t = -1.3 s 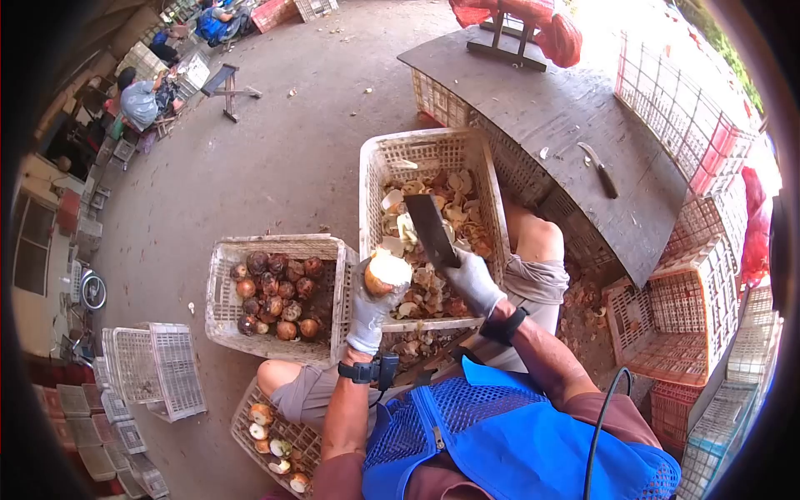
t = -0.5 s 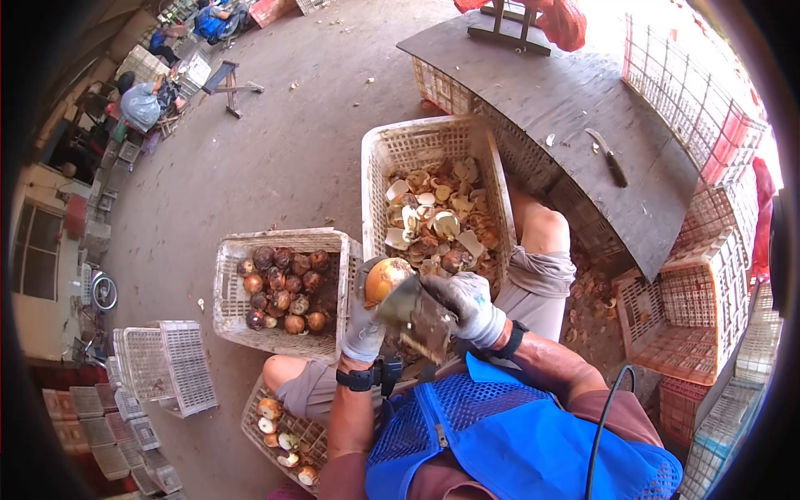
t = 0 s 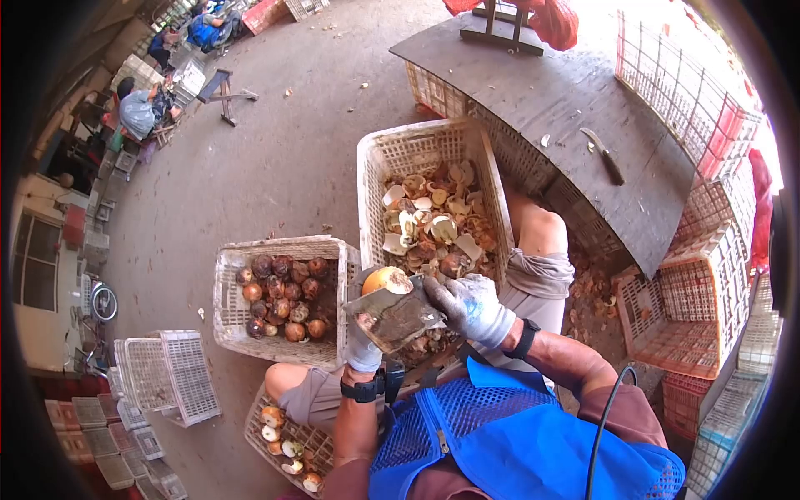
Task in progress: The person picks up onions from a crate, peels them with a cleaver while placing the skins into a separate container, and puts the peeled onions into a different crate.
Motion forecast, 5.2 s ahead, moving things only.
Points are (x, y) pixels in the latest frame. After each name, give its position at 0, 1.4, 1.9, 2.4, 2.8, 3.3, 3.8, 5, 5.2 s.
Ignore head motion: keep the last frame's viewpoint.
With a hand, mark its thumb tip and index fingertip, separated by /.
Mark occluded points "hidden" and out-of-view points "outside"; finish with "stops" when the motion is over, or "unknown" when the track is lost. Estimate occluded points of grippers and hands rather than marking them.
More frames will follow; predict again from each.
cleaver with a wide dark blade: (396, 315) (426, 262) (423, 280) (419, 271) (419, 257) (416, 264) (416, 263) (420, 268) (404, 303)
small golden onion: (386, 284) (380, 281) (380, 283) (385, 287) (380, 289) (382, 285) (385, 291) (400, 288) (412, 284)
left hand: (386, 305)/(376, 277) (377, 297)/(376, 274) (386, 298)/(364, 274) (410, 298)/(369, 273) (378, 302)/(368, 274) (376, 300)/(378, 275) (375, 308)/(379, 281) (392, 302)/(392, 270) (388, 303)/(399, 281)
right hand: (440, 301)/(433, 288) (413, 299)/(412, 283) (422, 309)/(417, 272) (419, 302)/(416, 269) (423, 289)/(421, 266) (425, 297)/(434, 255) (422, 298)/(421, 273) (424, 299)/(428, 264) (423, 306)/(426, 267)

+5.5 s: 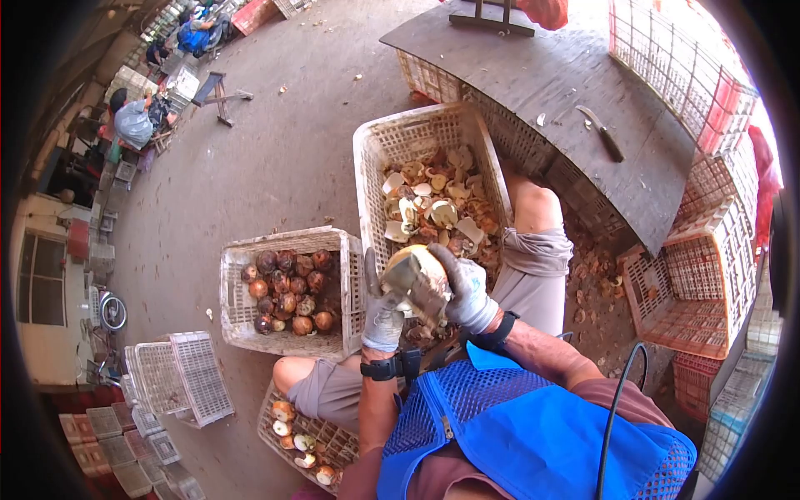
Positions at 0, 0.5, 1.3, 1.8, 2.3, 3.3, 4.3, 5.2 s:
cleaver with a wide dark blade: (415, 285) (415, 257) (385, 317) (414, 235) (443, 232) (416, 288) (398, 233) (431, 239)
small golden onion: (414, 265) (395, 289) (383, 285) (383, 296) (402, 265) (382, 285) (352, 288) (255, 487)
left hand: (396, 296)/(391, 268) (412, 297)/(394, 269) (386, 292)/(394, 278) (398, 309)/(378, 270) (413, 275)/(384, 246) (395, 293)/(373, 268) (326, 303)/(353, 269) (249, 498)/(247, 483)
right hand: (424, 289)/(433, 245) (443, 267)/(431, 230) (428, 313)/(393, 276) (427, 267)/(426, 234) (425, 270)/(418, 281) (427, 295)/(419, 273) (423, 261)/(420, 243) (428, 255)/(435, 260)

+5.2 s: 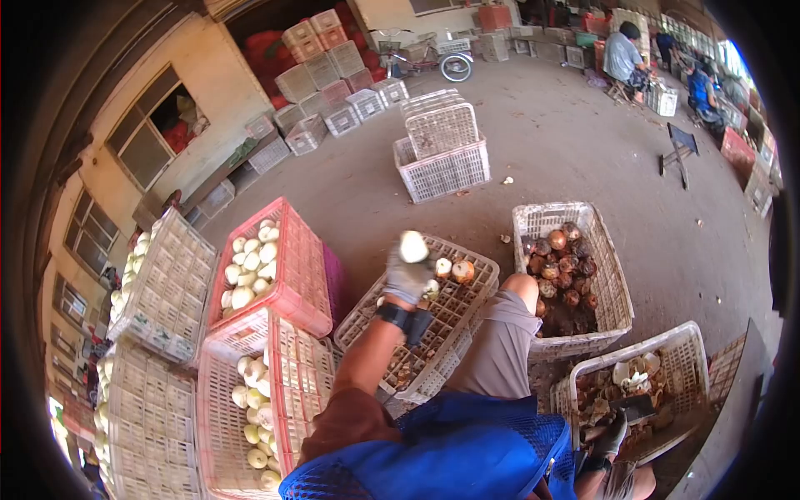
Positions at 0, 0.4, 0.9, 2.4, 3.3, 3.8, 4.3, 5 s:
cleaver with a wide dark blade: (634, 409) (629, 411) (626, 414) (628, 401) (625, 392) (631, 388) (647, 364) (636, 375)
small golden onion: (412, 247) (248, 249) hidden hidden hidden hidden hidden hidden
large reddish-brown onion: hidden hidden hidden (558, 319) (535, 337) (591, 297) (653, 332) (660, 372)
left hand: (397, 238)/(415, 238) (231, 250)/(254, 239) (374, 243)/(380, 243) (561, 264)/(565, 254) (539, 345)/(540, 337) (591, 297)/(586, 300) (630, 327)/(637, 339) (630, 367)/(639, 356)
right hand: (621, 408)/(617, 415) (618, 410)/(613, 416) (620, 411)/(611, 417) (614, 408)/(612, 409) (612, 399)/(608, 403) (619, 393)/(616, 396) (638, 385)/(662, 367) (629, 410)/(648, 399)

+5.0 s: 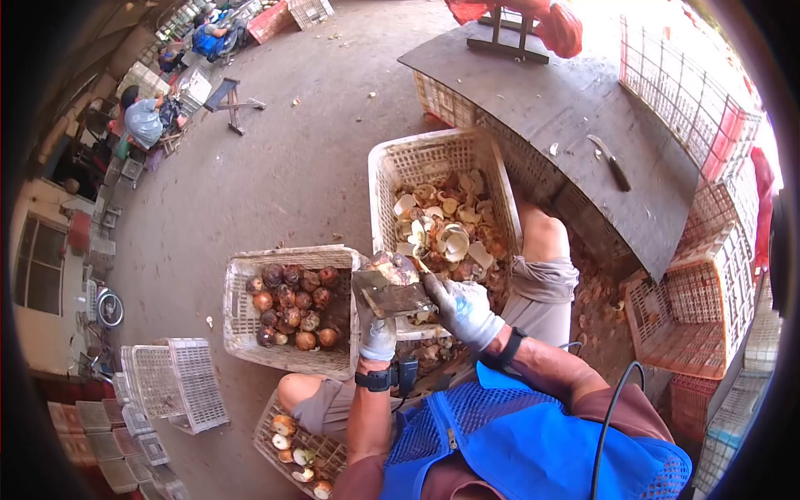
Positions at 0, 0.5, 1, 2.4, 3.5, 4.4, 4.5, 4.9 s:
cleaver with a wide dark blade: (392, 295) (443, 238) (459, 231) (449, 252) (405, 319) (423, 263) (423, 266) (430, 312)
large reddish-brown onion: (391, 272) (410, 281) (428, 285) (402, 279) (398, 308) (409, 330) stops
left hand: (379, 308)/(373, 279) (407, 298)/(396, 269) (406, 303)/(406, 281) (363, 290)/(385, 263) (381, 316)/(390, 292) (385, 330)/(396, 298) (383, 330)/(397, 299) (378, 335)/(392, 303)
right hand: (438, 300)/(428, 275) (441, 272)/(442, 278) (444, 270)/(440, 269) (445, 295)/(444, 273) (444, 337)/(427, 305) (444, 295)/(435, 264) (447, 300)/(439, 265) (455, 334)/(435, 297)

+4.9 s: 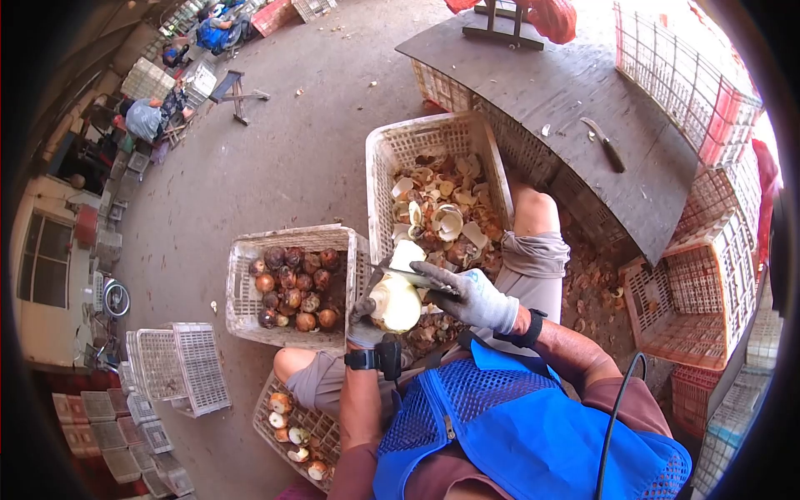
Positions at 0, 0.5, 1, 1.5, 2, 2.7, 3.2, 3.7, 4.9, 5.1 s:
cleaver with a wide dark blade: (412, 278) (409, 302) (392, 282) (409, 277) (405, 298) (451, 225) (399, 316) (419, 241) (410, 229) (410, 227)
large reddish-brown onion: (394, 304) (393, 316) (381, 320) (395, 329) (400, 329) (391, 290) (400, 280) (405, 295) (394, 296) (360, 303)
left hand: (367, 304)/(383, 276) (366, 313)/(397, 270) (362, 319)/(387, 287) (369, 323)/(392, 289) (375, 300)/(412, 277) (374, 297)/(390, 270) (396, 289)/(404, 270) (398, 304)/(403, 270) (403, 316)/(377, 253) (329, 315)/(356, 272)
right hand: (438, 300)/(417, 261) (440, 318)/(411, 280) (416, 312)/(390, 288) (431, 313)/(410, 288) (428, 314)/(412, 291) (440, 258)/(440, 238) (444, 310)/(418, 272) (436, 275)/(428, 237) (432, 260)/(419, 227) (437, 257)/(428, 224)

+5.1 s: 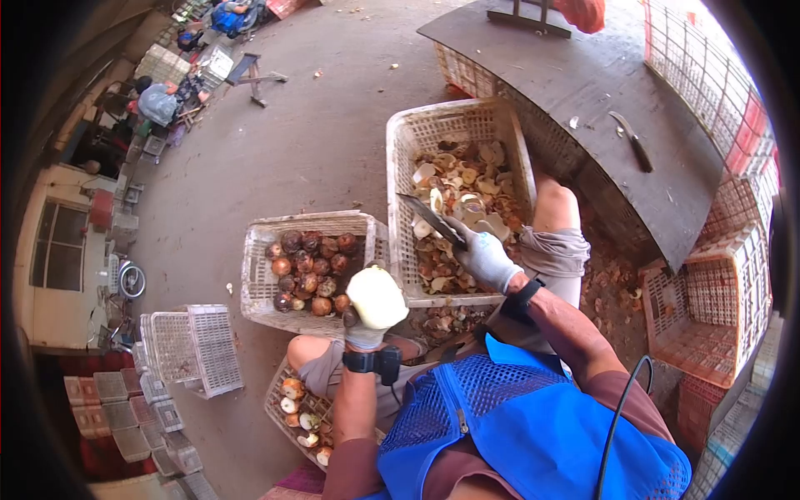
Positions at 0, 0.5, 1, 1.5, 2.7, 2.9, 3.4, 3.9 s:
cleaver with a wide dark blade: (431, 219) (394, 355) (392, 336) (423, 242) (399, 270) (407, 251) (465, 199) (477, 216)
large reddish-brown onion: (376, 297) (370, 304) (379, 301) (353, 315) (376, 307) (377, 303) (378, 292) (250, 452)
left hand: (344, 311)/(373, 264) (355, 315)/(371, 279) (349, 334)/(362, 263) (326, 334)/(340, 251) (366, 296)/(375, 262) (371, 295)/(386, 264) (390, 294)/(369, 273) (241, 464)/(240, 450)
right hand: (459, 251)/(450, 216) (433, 346)/(404, 286) (430, 338)/(414, 285) (444, 279)/(438, 252) (423, 289)/(411, 270) (429, 276)/(417, 254) (464, 237)/(464, 241) (470, 234)/(467, 239)

